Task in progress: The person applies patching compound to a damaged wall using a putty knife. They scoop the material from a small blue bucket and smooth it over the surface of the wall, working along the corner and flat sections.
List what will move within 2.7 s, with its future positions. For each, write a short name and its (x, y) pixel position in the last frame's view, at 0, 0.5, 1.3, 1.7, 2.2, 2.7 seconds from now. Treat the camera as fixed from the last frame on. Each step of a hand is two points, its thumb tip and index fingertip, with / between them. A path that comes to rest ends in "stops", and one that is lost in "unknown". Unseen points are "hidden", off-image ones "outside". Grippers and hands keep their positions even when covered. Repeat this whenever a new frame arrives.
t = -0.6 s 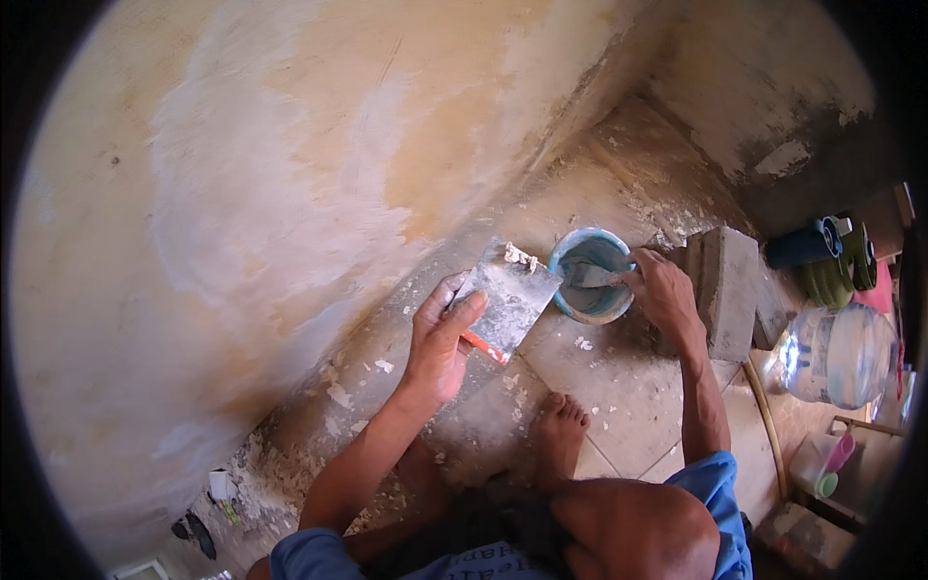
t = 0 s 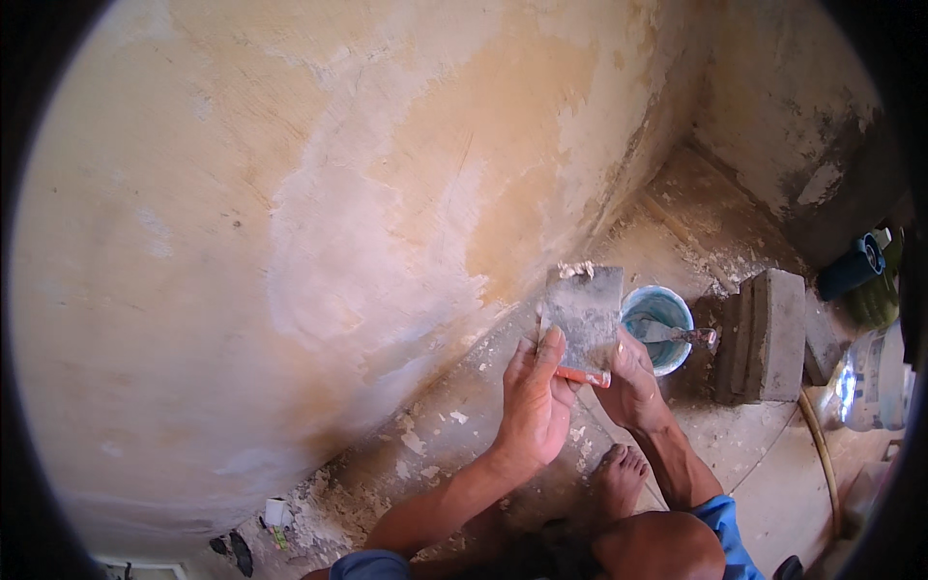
wide metal scraper with orange grip: (583, 322) (509, 147) (555, 108) (487, 218) (508, 224) (487, 225)
left hand: (553, 334)/(569, 325) (452, 438)/(451, 406) (431, 494)/(434, 473) (437, 491)/(441, 469) (439, 485)/(442, 466) (448, 489)/(452, 473)
right hand: (621, 351)/(574, 310) (511, 204)/(517, 121) (567, 142)/(556, 89) (518, 231)/(484, 196) (527, 238)/(506, 199) (500, 254)/(471, 213)

